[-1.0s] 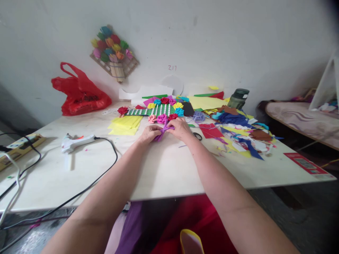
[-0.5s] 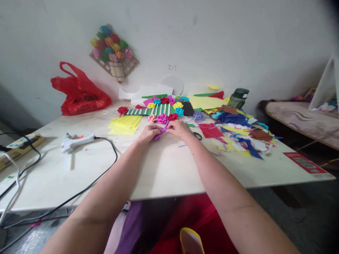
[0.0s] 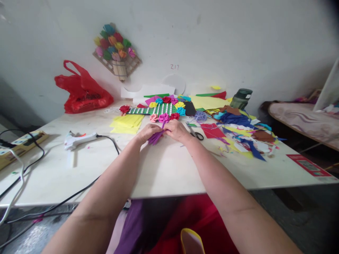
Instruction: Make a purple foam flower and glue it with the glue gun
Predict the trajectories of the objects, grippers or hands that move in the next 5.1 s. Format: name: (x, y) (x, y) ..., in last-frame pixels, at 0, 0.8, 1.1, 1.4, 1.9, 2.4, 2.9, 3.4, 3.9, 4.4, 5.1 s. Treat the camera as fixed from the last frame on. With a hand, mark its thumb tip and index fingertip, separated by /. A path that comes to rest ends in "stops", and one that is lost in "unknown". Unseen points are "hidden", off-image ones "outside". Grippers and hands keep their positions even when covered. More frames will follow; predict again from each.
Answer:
purple folded foam flower: (159, 134) (158, 132) (159, 132) (159, 133) (159, 132) (159, 131) (161, 130) (161, 131) (161, 133) (161, 133) (160, 126)
left hand: (163, 130)/(162, 133) (161, 127)/(158, 130) (164, 126)/(160, 130) (164, 126)/(160, 134) (161, 124)/(157, 131) (162, 122)/(159, 130) (161, 120)/(157, 130) (163, 124)/(160, 126) (161, 133)/(166, 126) (162, 134)/(165, 128) (157, 127)/(161, 123)
right hand: (164, 131)/(164, 131) (162, 131)/(161, 129) (163, 131)/(162, 131) (164, 131)/(162, 129) (163, 130)/(162, 131) (164, 128)/(164, 129) (165, 127)/(164, 127) (165, 128)/(165, 129) (165, 127)/(165, 127) (164, 127)/(165, 128) (168, 125)/(165, 122)

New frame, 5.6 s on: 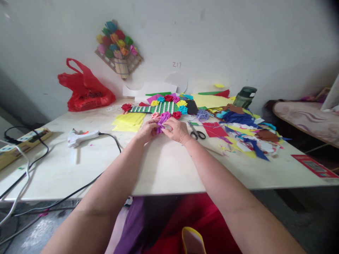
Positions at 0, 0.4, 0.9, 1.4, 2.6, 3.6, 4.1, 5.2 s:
left hand: (160, 127)/(163, 120) (162, 127)/(164, 121) (164, 129)/(166, 123) (167, 130)/(168, 122) (166, 132)/(169, 123) (167, 133)/(172, 126) (166, 133)/(170, 127) (162, 135)/(167, 131)

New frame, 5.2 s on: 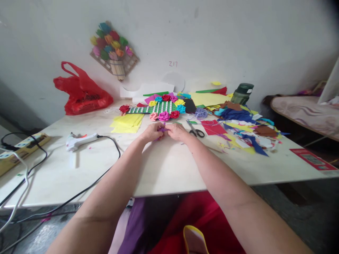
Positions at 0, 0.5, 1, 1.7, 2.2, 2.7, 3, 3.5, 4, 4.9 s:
left hand: (161, 135)/(166, 130) (162, 133)/(165, 130) (162, 132)/(167, 128) (162, 132)/(167, 126) (160, 126)/(162, 118) (162, 129)/(161, 127) (160, 131)/(163, 128) (160, 132)/(163, 129) (160, 130)/(164, 127) (162, 129)/(164, 129)

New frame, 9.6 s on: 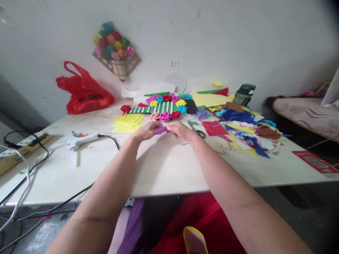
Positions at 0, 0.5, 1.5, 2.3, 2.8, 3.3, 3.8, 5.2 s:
purple folded foam flower: (162, 130) (164, 128) (161, 126) (162, 127) (165, 131) (167, 131) (168, 124) (163, 122)
left hand: (163, 131)/(163, 133) (161, 129)/(162, 131) (159, 125)/(156, 127) (160, 128)/(158, 130) (163, 132)/(165, 131) (165, 132)/(165, 130) (163, 126)/(163, 126) (159, 125)/(160, 127)
right hand: (167, 128)/(167, 133) (166, 125)/(167, 130) (166, 128)/(162, 123) (165, 127)/(162, 128) (170, 124)/(165, 123) (168, 127)/(168, 123) (168, 119)/(171, 119) (169, 128)/(168, 126)

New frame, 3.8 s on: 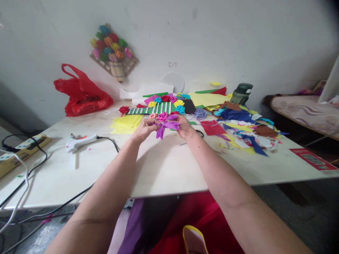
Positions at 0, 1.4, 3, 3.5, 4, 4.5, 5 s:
purple folded foam flower: (166, 125) (162, 122) (162, 124) (163, 122) (166, 117) (164, 118) (163, 119)
left hand: (161, 127)/(161, 127) (157, 126)/(158, 127) (158, 129)/(160, 130) (160, 128)/(161, 130) (167, 124)/(164, 131) (167, 126)/(167, 124) (163, 127)/(165, 126)
right hand: (166, 120)/(169, 120) (168, 128)/(166, 126) (164, 126)/(162, 125) (165, 126)/(162, 126) (170, 121)/(167, 120) (168, 122)/(166, 123) (166, 124)/(163, 125)

